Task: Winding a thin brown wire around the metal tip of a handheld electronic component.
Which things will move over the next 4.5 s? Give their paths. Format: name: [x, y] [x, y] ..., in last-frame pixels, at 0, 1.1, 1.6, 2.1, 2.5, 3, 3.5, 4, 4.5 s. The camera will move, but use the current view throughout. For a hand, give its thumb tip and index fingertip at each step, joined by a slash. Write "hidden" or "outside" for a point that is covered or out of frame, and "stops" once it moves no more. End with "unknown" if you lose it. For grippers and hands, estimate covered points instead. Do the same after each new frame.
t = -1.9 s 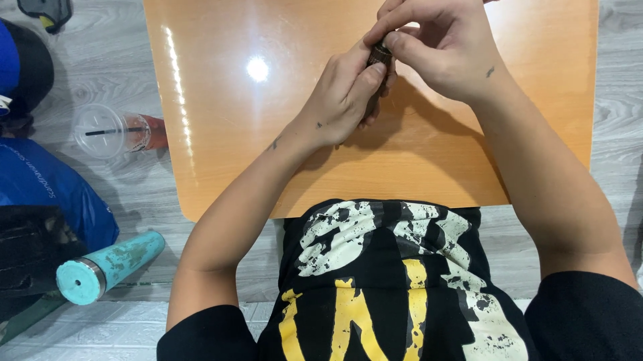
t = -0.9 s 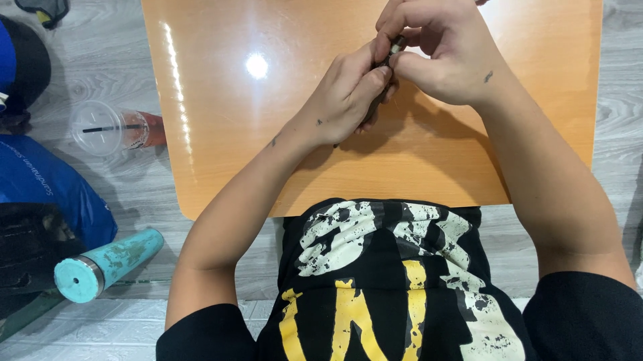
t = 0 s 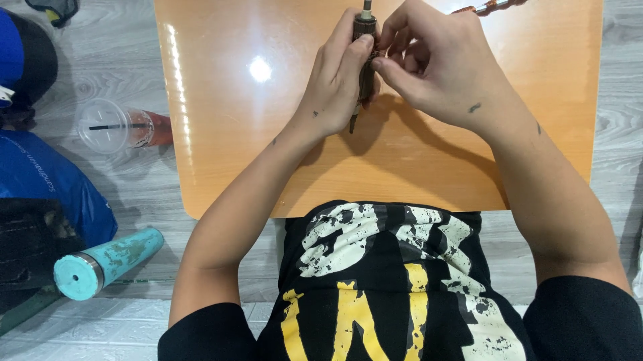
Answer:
brown motor armature with metal shaft: [365, 68] [370, 80] [370, 86] [370, 87] [373, 89] [372, 83] [376, 80] stops
thin brown copper wire: hidden [396, 37] [411, 44] [421, 45] [409, 54] [407, 47] [411, 60] [409, 70] [406, 71]
left hand: [369, 34]/[373, 48] [376, 51]/[380, 70] [379, 60]/[381, 78] [372, 68]/[388, 77] [386, 58]/[385, 81] [379, 42]/[383, 65] [379, 38]/[391, 57] [374, 46]/[393, 54] [372, 47]/[390, 54]
right hand: [381, 59]/[393, 47] [416, 28]/[416, 36] [395, 41]/[405, 44] [402, 35]/[416, 45] [406, 36]/[418, 48] [399, 40]/[393, 45] [395, 43]/[388, 49] [393, 55]/[387, 54] [396, 61]/[386, 56]

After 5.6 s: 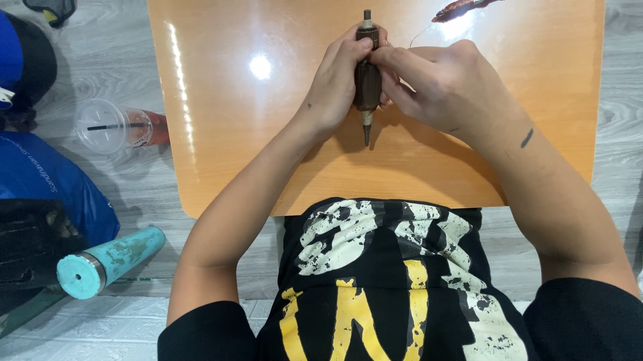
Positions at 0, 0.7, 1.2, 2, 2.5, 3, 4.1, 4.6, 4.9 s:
left hand: [368, 40]/[384, 56] [367, 47]/[374, 63] [365, 44]/[374, 63] [361, 41]/[374, 62] [353, 40]/[377, 58] [364, 37]/[374, 64] [359, 28]/[371, 64] [369, 29]/[372, 64] [358, 17]/[376, 63]
right hand: [385, 66]/[382, 62] [374, 74]/[370, 66] [372, 76]/[367, 65] [371, 79]/[369, 69] [376, 75]/[369, 64] stops

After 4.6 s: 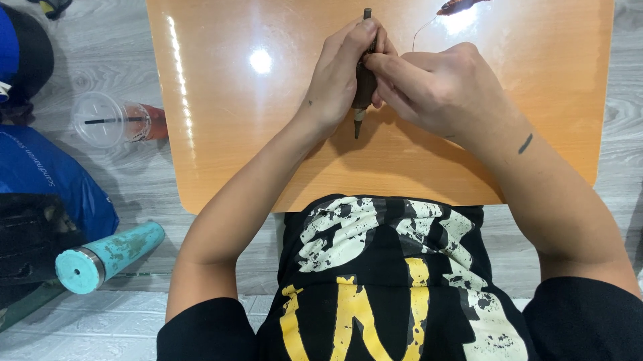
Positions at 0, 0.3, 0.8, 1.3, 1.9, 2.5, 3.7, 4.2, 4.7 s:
brown motor armature with metal shaft: [364, 78] [364, 78] [366, 76] [367, 77] [375, 78] [379, 86] [386, 100] [385, 107] [376, 112]
thin brown copper wire: [414, 43] [415, 42] [417, 38] [418, 37] [418, 63] [426, 53] [429, 50] [432, 53] [425, 59]
left hand: [374, 22]/[376, 58] [363, 9]/[380, 57] [375, 42]/[387, 49] [377, 41]/[389, 49] [387, 36]/[400, 53] [395, 48]/[403, 69] [401, 68]/[414, 81] [405, 75]/[409, 95] [394, 96]/[398, 107]
right hand: [378, 69]/[375, 64] [379, 69]/[373, 63] [385, 61]/[381, 62] [386, 65]/[380, 59] [408, 55]/[400, 55] [402, 47]/[409, 54] [414, 39]/[417, 50] [415, 50]/[422, 39] [412, 69]/[406, 64]

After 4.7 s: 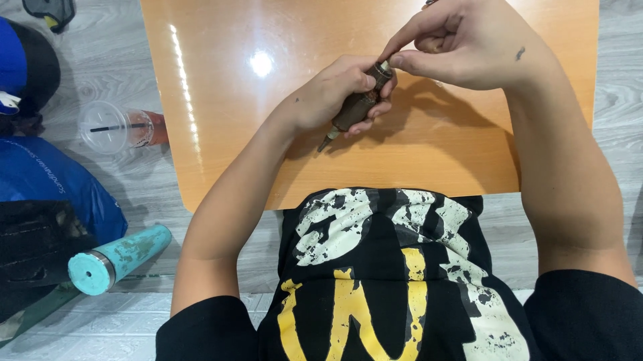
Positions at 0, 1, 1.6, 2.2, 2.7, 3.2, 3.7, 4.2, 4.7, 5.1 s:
brown motor armature with metal shaft: [360, 102] [357, 99] [359, 88] [356, 68] [345, 58] [344, 59] [347, 59] stops
thin brown copper wire: [407, 48] hidden [388, 42] hidden hidden [382, 32] [384, 36] [385, 39] [392, 31] [393, 29]
left hand: [376, 86]/[381, 97] [370, 89]/[380, 91] [374, 47]/[381, 70] [357, 23]/[373, 40] [340, 4]/[360, 23] [340, 16]/[359, 36] [341, 35]/[376, 17] [351, 30]/[373, 32] [354, 28]/[368, 42] [357, 38]/[369, 42]
right hand: [395, 58]/[389, 54] [390, 52]/[385, 54] [392, 32]/[398, 28] [377, 18]/[377, 26] [354, 32]/[354, 29] [363, 31]/[347, 30] [371, 28]/[363, 25] [372, 35]/[370, 32] [378, 28]/[376, 35] [381, 23]/[378, 32]

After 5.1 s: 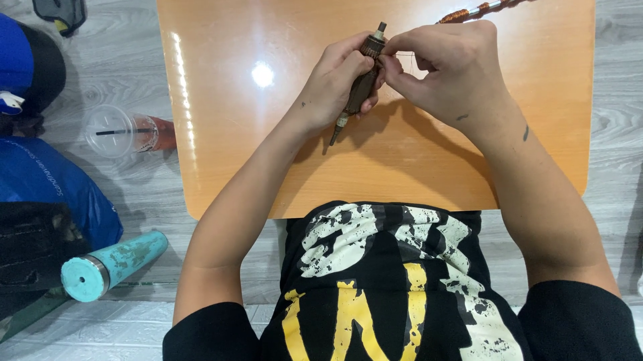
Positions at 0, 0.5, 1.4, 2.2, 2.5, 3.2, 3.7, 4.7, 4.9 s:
brown motor armature with metal shaft: [362, 85] [362, 87] [366, 93] [365, 95] [363, 100] stops
thin brown copper wire: [404, 55] [402, 67] [409, 51] [416, 51] [417, 55] stops
left hand: [371, 63]/[382, 67] [372, 65]/[379, 74] [373, 74]/[385, 82] [372, 80]/[387, 88] [372, 82]/[387, 90] [386, 80]/[384, 97] [384, 84]/[387, 96] [383, 78]/[385, 96] [387, 85]/[382, 97]
right hand: [393, 50]/[390, 58] [391, 60]/[388, 66] [398, 49]/[400, 52] [403, 52]/[412, 49] [399, 57]/[392, 53] [401, 63]/[389, 64] stops

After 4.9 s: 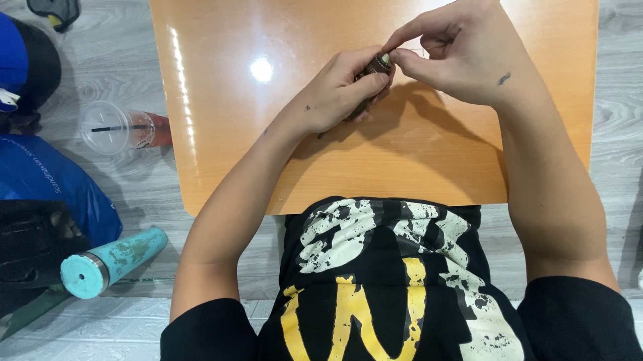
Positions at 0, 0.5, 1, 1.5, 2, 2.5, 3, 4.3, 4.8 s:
brown motor armature with metal shaft: [361, 97] [361, 96] [364, 95] [359, 88] [359, 82] [358, 81] [360, 79] [351, 80] [345, 83]
thin brown copper wire: [415, 49] [415, 48] [413, 45] [406, 41] hidden hidden hidden [427, 37] [422, 43]
left hand: [386, 77]/[381, 90] [377, 69]/[388, 88] [380, 62]/[382, 82] [370, 48]/[376, 67] [369, 39]/[376, 62] [363, 39]/[381, 71] [360, 39]/[380, 54] [359, 41]/[369, 53] [355, 48]/[362, 62]
right hand: [398, 53]/[389, 52] [397, 54]/[390, 51] [392, 42]/[400, 41] [392, 32]/[386, 41] [386, 42]/[383, 44] [380, 53]/[377, 51] [379, 54]/[380, 54] [370, 62]/[365, 62] [364, 71]/[359, 68]

